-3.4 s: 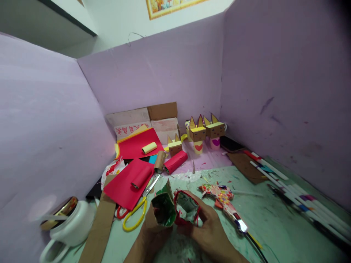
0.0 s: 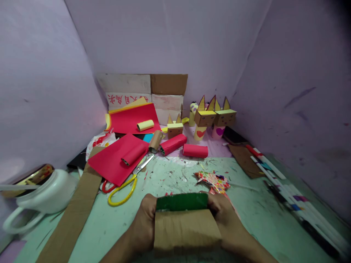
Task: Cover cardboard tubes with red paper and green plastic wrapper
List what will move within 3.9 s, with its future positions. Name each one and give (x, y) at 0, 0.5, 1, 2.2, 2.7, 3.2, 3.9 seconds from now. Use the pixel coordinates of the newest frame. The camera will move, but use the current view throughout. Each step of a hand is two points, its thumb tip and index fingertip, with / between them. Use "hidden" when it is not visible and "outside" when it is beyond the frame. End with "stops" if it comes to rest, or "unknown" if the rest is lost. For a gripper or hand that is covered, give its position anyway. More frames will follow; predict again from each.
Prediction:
brown cardboard roll with green lining: (185, 224) (175, 210) hidden (145, 190) (142, 195) (149, 186) (156, 176)
red paper-covered tube: (195, 151) (195, 151) (194, 149) (172, 195) (173, 201) (175, 189) (178, 184)
right hand: (187, 233)/(186, 218) (182, 211)/(186, 210) (192, 153)/(192, 148) (155, 222)/(163, 182) (154, 225)/(158, 188) (168, 186)/(168, 174) (186, 171)/(168, 169)

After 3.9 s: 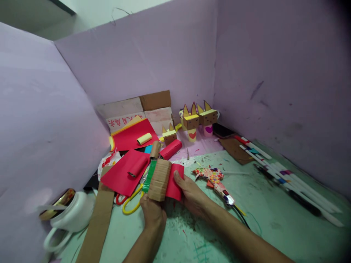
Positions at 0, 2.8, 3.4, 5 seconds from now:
brown cardboard roll with green lining: (158, 180) (175, 201) (174, 197) hidden
red paper-covered tube: (175, 182) (195, 148) stops
left hand: (158, 186)/(157, 190) (163, 192)/(165, 186) (163, 194)/(164, 194) unknown
right hand: (176, 169)/(166, 171) (185, 190)/(185, 194) (188, 183)/(186, 188) (191, 161)/(190, 159)

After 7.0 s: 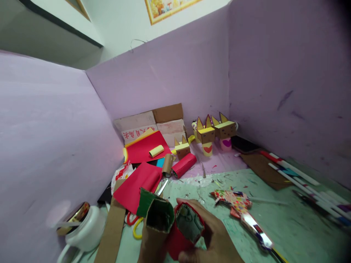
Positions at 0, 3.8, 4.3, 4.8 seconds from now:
brown cardboard roll with green lining: (157, 226) (200, 242) (186, 246) (191, 245)
red paper-covered tube: (185, 229) (207, 169) stops
left hand: (161, 204)/(160, 199) (191, 247)/(189, 219) (181, 242)/(183, 228) (179, 253)/(188, 240)
right hand: (177, 261)/(174, 204) (205, 239)/(206, 237) unknown

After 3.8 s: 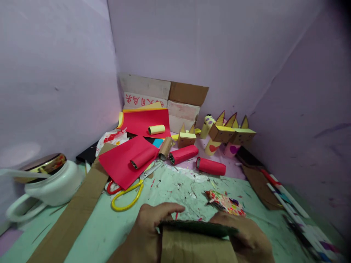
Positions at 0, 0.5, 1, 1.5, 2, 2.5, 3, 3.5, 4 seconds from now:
brown cardboard roll with green lining: (197, 243) (185, 246) (197, 252) (193, 253) (188, 232) (186, 224) (193, 243) (203, 237) (198, 239)
left hand: (184, 244)/(186, 213) (177, 238)/(185, 224) (185, 261)/(189, 240) (191, 256)/(186, 242) (191, 238)/(180, 231) (188, 229)/(176, 226) (193, 247)/(189, 233) (187, 226)/(189, 223) (195, 246)/(190, 222)

